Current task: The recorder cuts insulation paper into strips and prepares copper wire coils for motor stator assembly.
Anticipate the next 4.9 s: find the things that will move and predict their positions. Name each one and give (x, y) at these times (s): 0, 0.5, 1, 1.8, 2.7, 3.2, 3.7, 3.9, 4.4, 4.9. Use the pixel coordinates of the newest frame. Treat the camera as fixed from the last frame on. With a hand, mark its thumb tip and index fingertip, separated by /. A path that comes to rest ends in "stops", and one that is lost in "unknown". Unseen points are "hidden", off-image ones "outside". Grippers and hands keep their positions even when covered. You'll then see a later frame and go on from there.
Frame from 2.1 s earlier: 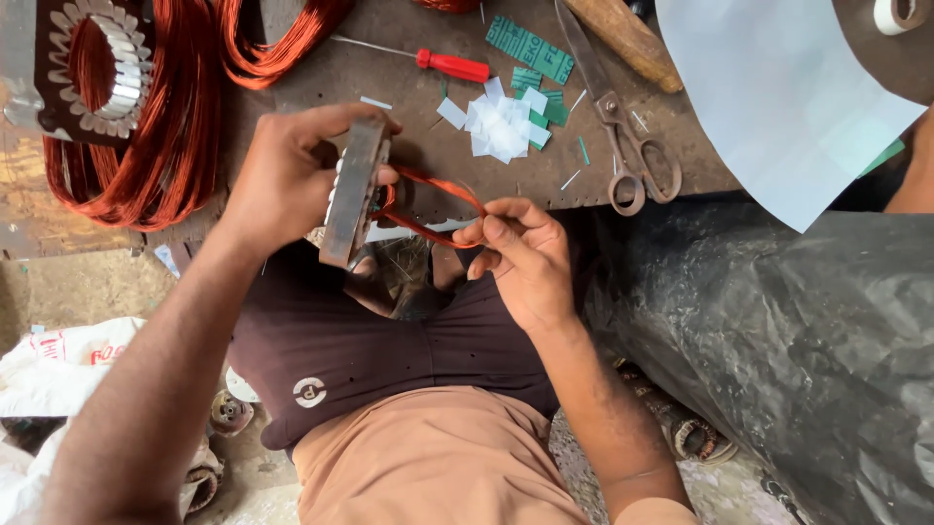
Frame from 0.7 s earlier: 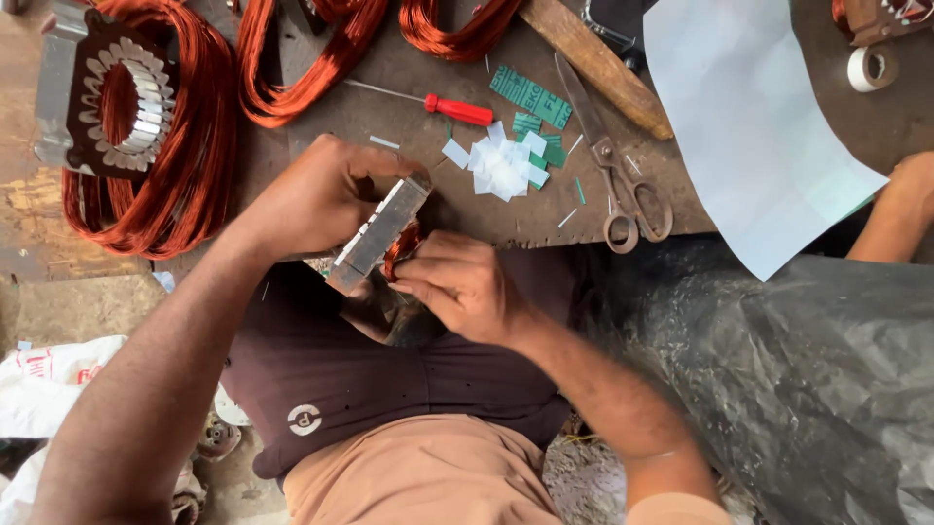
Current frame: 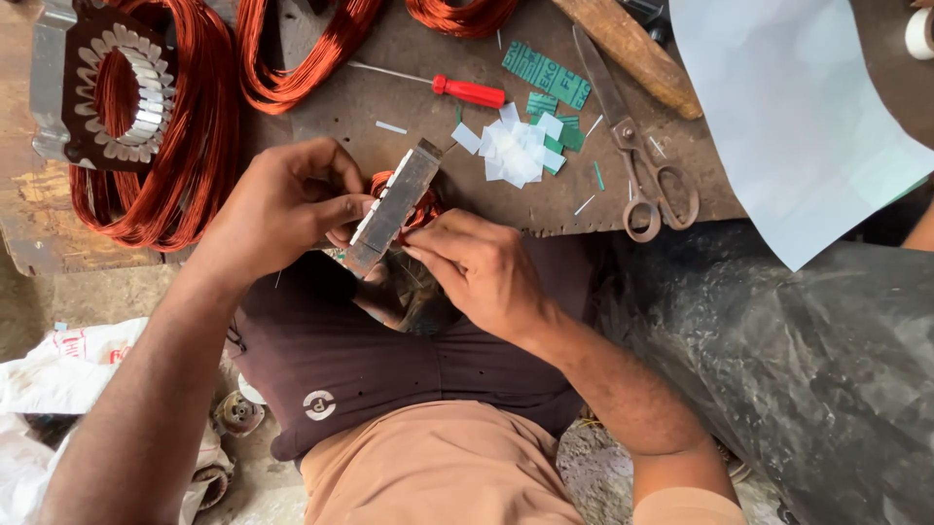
small copper wire coil: (414, 209) (417, 200) (422, 207) (418, 201) (414, 197) (405, 195) (391, 190) (391, 195) stops
left hand: (369, 203)/(357, 192) (380, 196)/(394, 194) (385, 221)/(404, 219) (377, 213)/(393, 200) (376, 215)/(387, 203) (374, 214)/(384, 202) (365, 212)/(379, 198) (369, 219)/(380, 201) (361, 216)/(376, 199) (377, 222)/(368, 194)
right hand: (414, 251)/(410, 237) (413, 239)/(406, 219) (421, 247)/(416, 231) (415, 243)/(414, 227) (413, 245)/(416, 230) (411, 245)/(413, 229) (408, 247)/(412, 234) (406, 247)/(412, 236) (404, 245)/(410, 233) (401, 246)/(413, 227)

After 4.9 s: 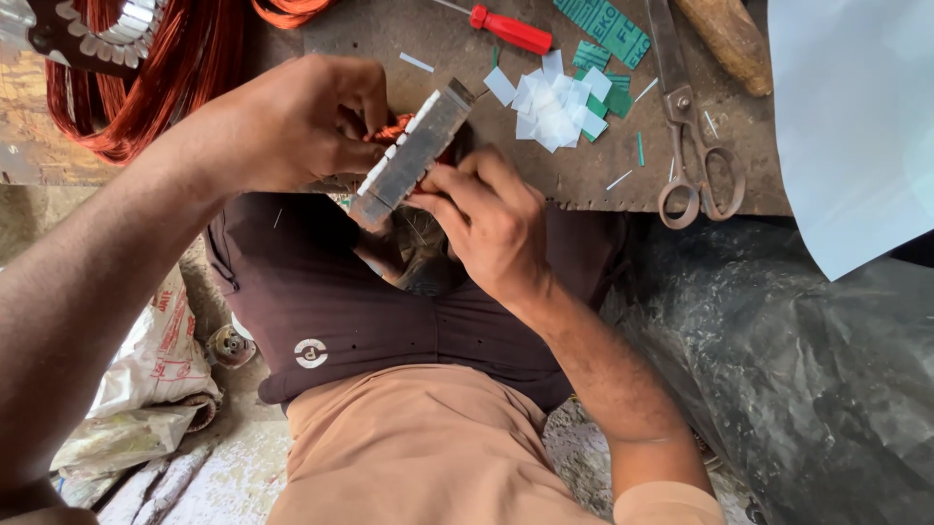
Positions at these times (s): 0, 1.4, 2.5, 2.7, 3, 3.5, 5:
small white insulation paper piece: hidden hidden (507, 184) (497, 205) (449, 260) (448, 279) hidden
left hand: (388, 164)/(381, 132) (389, 170)/(408, 123) (334, 151)/(324, 102) (342, 221)/(333, 211) (434, 266)/(435, 239) (431, 282)/(437, 264) (399, 141)/(404, 114)
right hand: (412, 195)/(428, 174) (425, 200)/(416, 188) (504, 208)/(510, 195) (512, 211)/(517, 201) (459, 269)/(461, 250) (452, 282)/(461, 268) (423, 193)/(422, 180)

